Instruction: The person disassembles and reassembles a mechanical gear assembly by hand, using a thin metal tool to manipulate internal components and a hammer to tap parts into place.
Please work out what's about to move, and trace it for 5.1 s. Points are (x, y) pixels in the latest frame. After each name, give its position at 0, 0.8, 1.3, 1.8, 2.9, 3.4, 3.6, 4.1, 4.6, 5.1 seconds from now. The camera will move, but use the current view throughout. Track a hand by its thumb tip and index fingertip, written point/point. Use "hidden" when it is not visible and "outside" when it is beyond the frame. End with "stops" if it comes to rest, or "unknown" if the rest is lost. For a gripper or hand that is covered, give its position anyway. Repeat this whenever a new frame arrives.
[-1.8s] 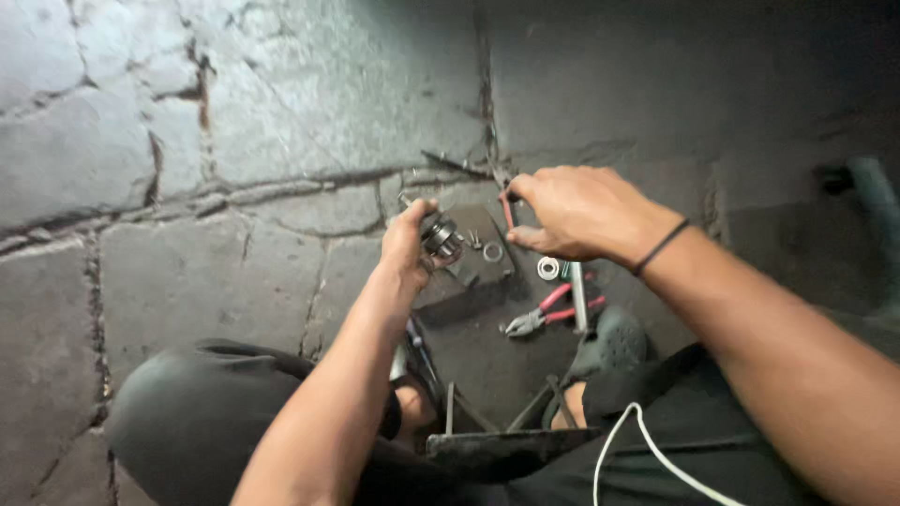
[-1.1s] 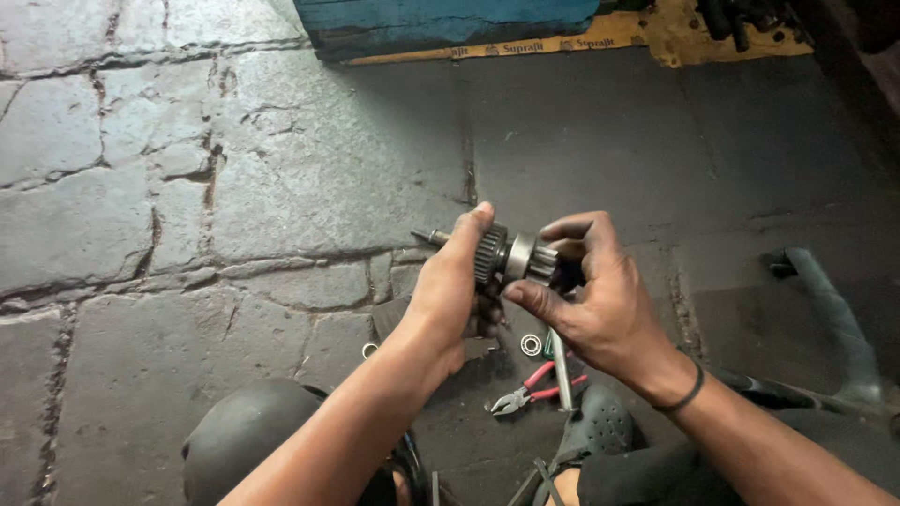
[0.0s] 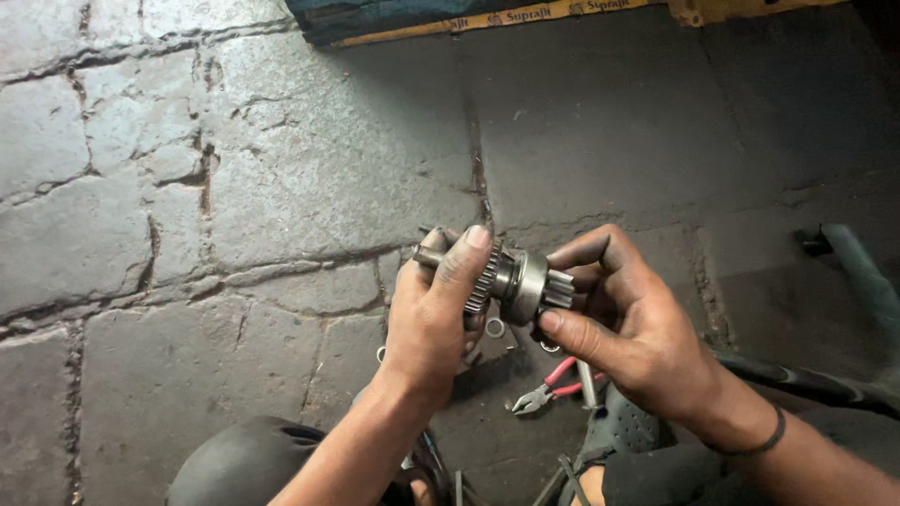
toothed steel ring gear: (485, 278) (488, 266) (515, 284) (510, 289) (522, 303) (531, 313) (517, 300) (504, 296) (481, 284) (489, 295)
steel shaft with pinion: (523, 287) (534, 282) (552, 282) (558, 285) (512, 302) (517, 311) (499, 297) (504, 294) (555, 269) (593, 282)
left hand: (477, 235)/(480, 269) (503, 254)/(495, 254) (562, 316)/(510, 253) (576, 311)/(519, 258) (604, 341)/(526, 261) (597, 363)/(530, 269) (589, 332)/(518, 253) (579, 321)/(507, 248) (552, 307)/(476, 227) (554, 313)/(475, 238)
right hand: (546, 315)/(553, 266) (597, 270)/(538, 282) (595, 268)/(543, 289) (582, 303)/(549, 271) (590, 280)/(530, 293) (598, 269)/(549, 323) (595, 279)/(528, 295) (577, 314)/(535, 264) (592, 271)/(552, 254) (607, 234)/(566, 256)

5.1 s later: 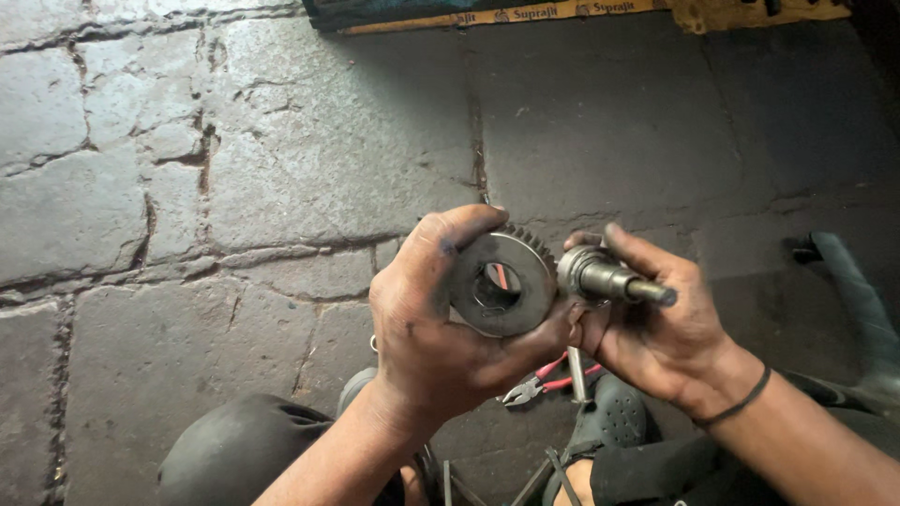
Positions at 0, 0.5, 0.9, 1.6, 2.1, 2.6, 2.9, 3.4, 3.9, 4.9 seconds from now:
toothed steel ring gear: (503, 282) (480, 255) (428, 246) (429, 273) (425, 241) (530, 279) (553, 291) (542, 288) (501, 279) (491, 275)
steel shaft with pinion: (602, 275) (558, 297) hidden hidden (451, 345) hidden hidden hidden hidden hidden
left hand: (568, 303)/(493, 223) (548, 274)/(478, 203) (493, 268)/(425, 210) (490, 281)/(433, 232) (475, 243)/(437, 217) (553, 304)/(521, 220) (559, 315)/(545, 235) (577, 303)/(535, 228) (542, 289)/(495, 221) (538, 299)/(484, 225)
right hand: (616, 228)/(574, 249) (548, 272)/(555, 290) (502, 291)/(508, 298) (422, 336)/(420, 309) (493, 319)/(487, 272) (561, 310)/(565, 268) (557, 332)/(566, 287) (633, 263)/(606, 268) (613, 262)/(576, 264) (587, 264)/(578, 270)

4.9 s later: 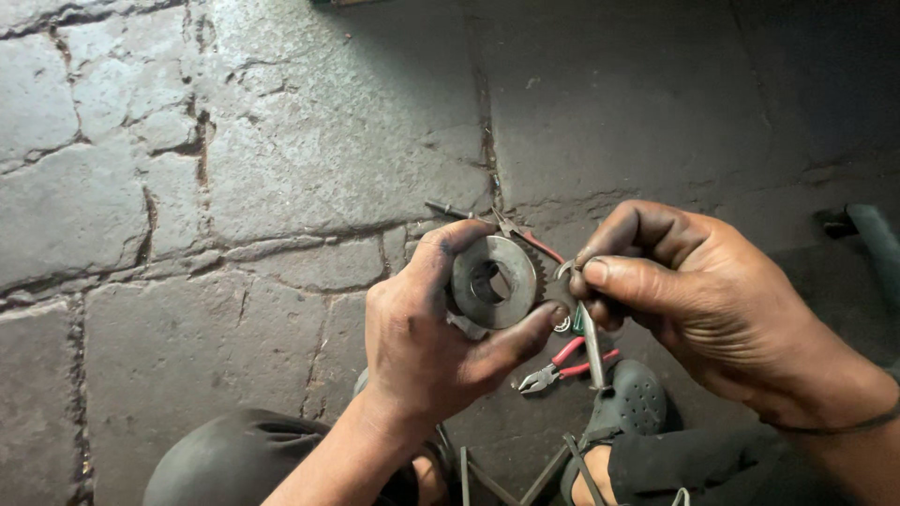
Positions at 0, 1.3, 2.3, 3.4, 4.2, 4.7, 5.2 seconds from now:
toothed steel ring gear: (495, 282) (504, 269) (489, 293) (475, 276) (417, 239) (418, 234) (470, 258)
left hand: (549, 310)/(486, 225) (461, 219)/(549, 266) (460, 207)/(562, 308) (440, 207)/(550, 278) (338, 166)/(494, 224) (348, 167)/(489, 226) (412, 202)/(514, 242)
right hand: (605, 266)/(595, 271) (624, 256)/(583, 249) (616, 271)/(592, 261) (613, 263)/(572, 237) (562, 308)/(570, 283) (584, 270)/(576, 247) (646, 239)/(640, 219)

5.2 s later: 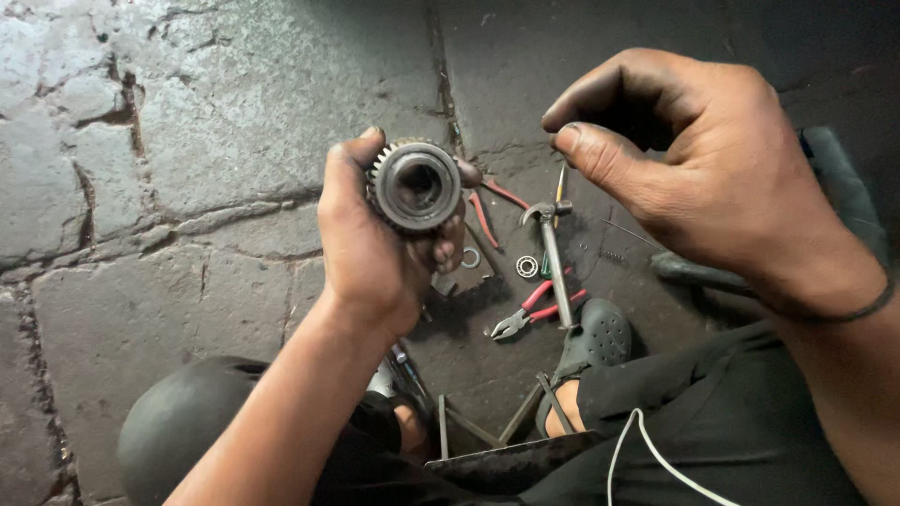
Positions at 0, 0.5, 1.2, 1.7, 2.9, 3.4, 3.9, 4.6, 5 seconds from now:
toothed steel ring gear: (415, 184) (423, 198) (391, 185) (323, 169) (288, 208) (264, 235) (323, 189) (394, 189) (445, 180)
metal claw hammer: (553, 261) (553, 261) (553, 261) (553, 261) (553, 261) (568, 234) (525, 218) stops
left hand: (355, 133)/(455, 168) (371, 150)/(432, 164) (327, 143)/(410, 161) (250, 129)/(369, 142) (261, 199)/(342, 202) (238, 199)/(311, 196) (244, 129)/(370, 147) (328, 135)/(415, 156) (388, 144)/(462, 163)
right hand: (559, 140)/(556, 126) (566, 159)/(559, 143) (648, 84)/(644, 80) (627, 112)/(626, 107) (662, 212)/(657, 212) (551, 303)/(569, 290) (555, 282)/(560, 266) (434, 283)/(414, 90) (459, 243)/(440, 102)

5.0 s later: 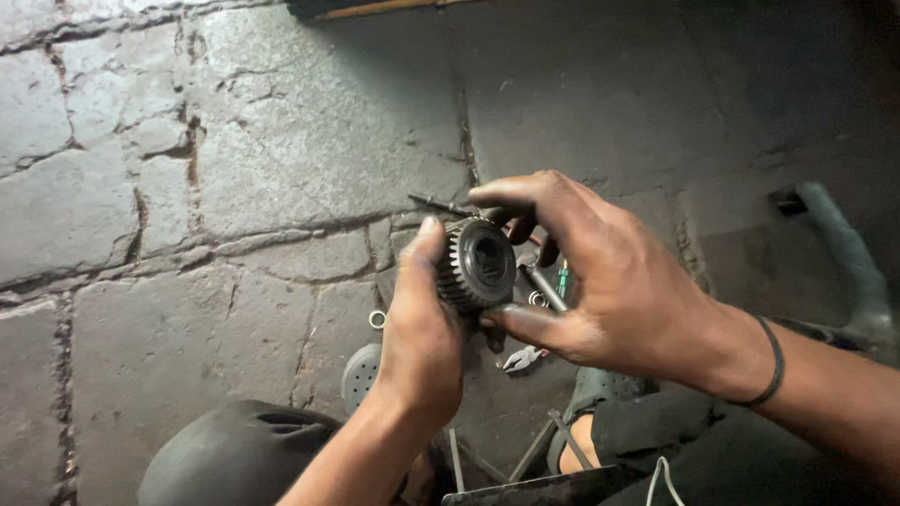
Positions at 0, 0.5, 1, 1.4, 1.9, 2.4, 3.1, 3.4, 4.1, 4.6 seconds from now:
toothed steel ring gear: (477, 263) (487, 270) (488, 266) (475, 253) (436, 250) (430, 234) (423, 246) (418, 244) (420, 240) (408, 189)
left hand: (424, 228)/(493, 247) (475, 257)/(499, 237) (471, 269)/(503, 221) (446, 230)/(485, 224) (402, 219)/(443, 233) (393, 205)/(428, 216) (382, 218)/(418, 224) (375, 215)/(411, 221) (374, 208)/(419, 223) (368, 149)/(421, 194)
right hand: (491, 325)/(481, 199) (498, 314)/(517, 249) (506, 295)/(508, 277) (494, 299)/(504, 258) (745, 182)/(714, 81) (782, 117)/(761, 42) (732, 119)/(722, 48) (697, 154)/(688, 89) (688, 87)/outside (460, 224)/(461, 189)

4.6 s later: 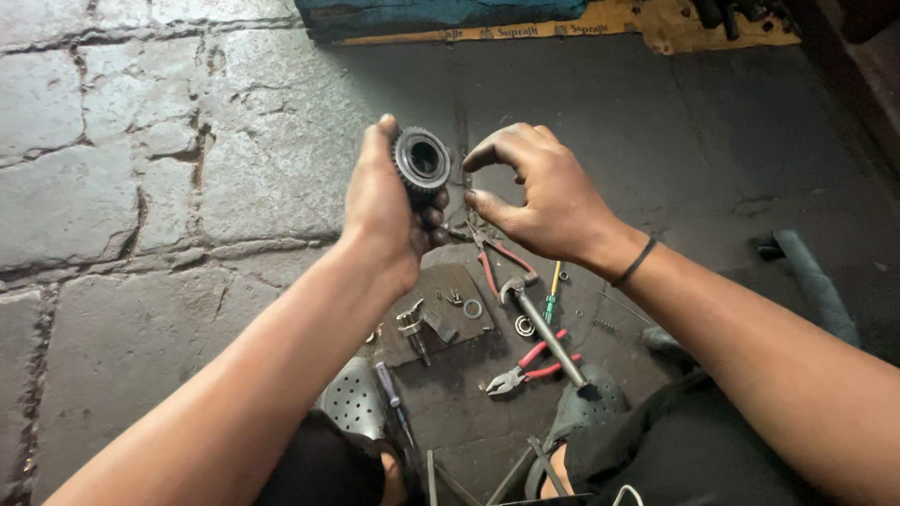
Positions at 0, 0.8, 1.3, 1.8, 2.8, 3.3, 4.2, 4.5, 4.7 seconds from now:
toothed steel ring gear: (420, 160) (423, 181) (412, 172) (421, 175) (442, 188) (446, 184) (441, 173) (442, 176) (435, 174)
left hand: (386, 119)/(432, 166) (386, 142)/(425, 177) (375, 138)/(421, 183) (385, 136)/(428, 177) (419, 148)/(447, 176) (436, 151)/(462, 149) (426, 147)/(463, 131) (430, 153)/(464, 129) (419, 148)/(456, 127)
right hand: (467, 198)/(470, 164) (469, 229)/(465, 175) (453, 231)/(449, 169) (463, 223)/(460, 153) (483, 236)/(456, 169) (492, 210)/(457, 174) (476, 231)/(449, 180) (471, 226)/(468, 178) (485, 218)/(490, 167)

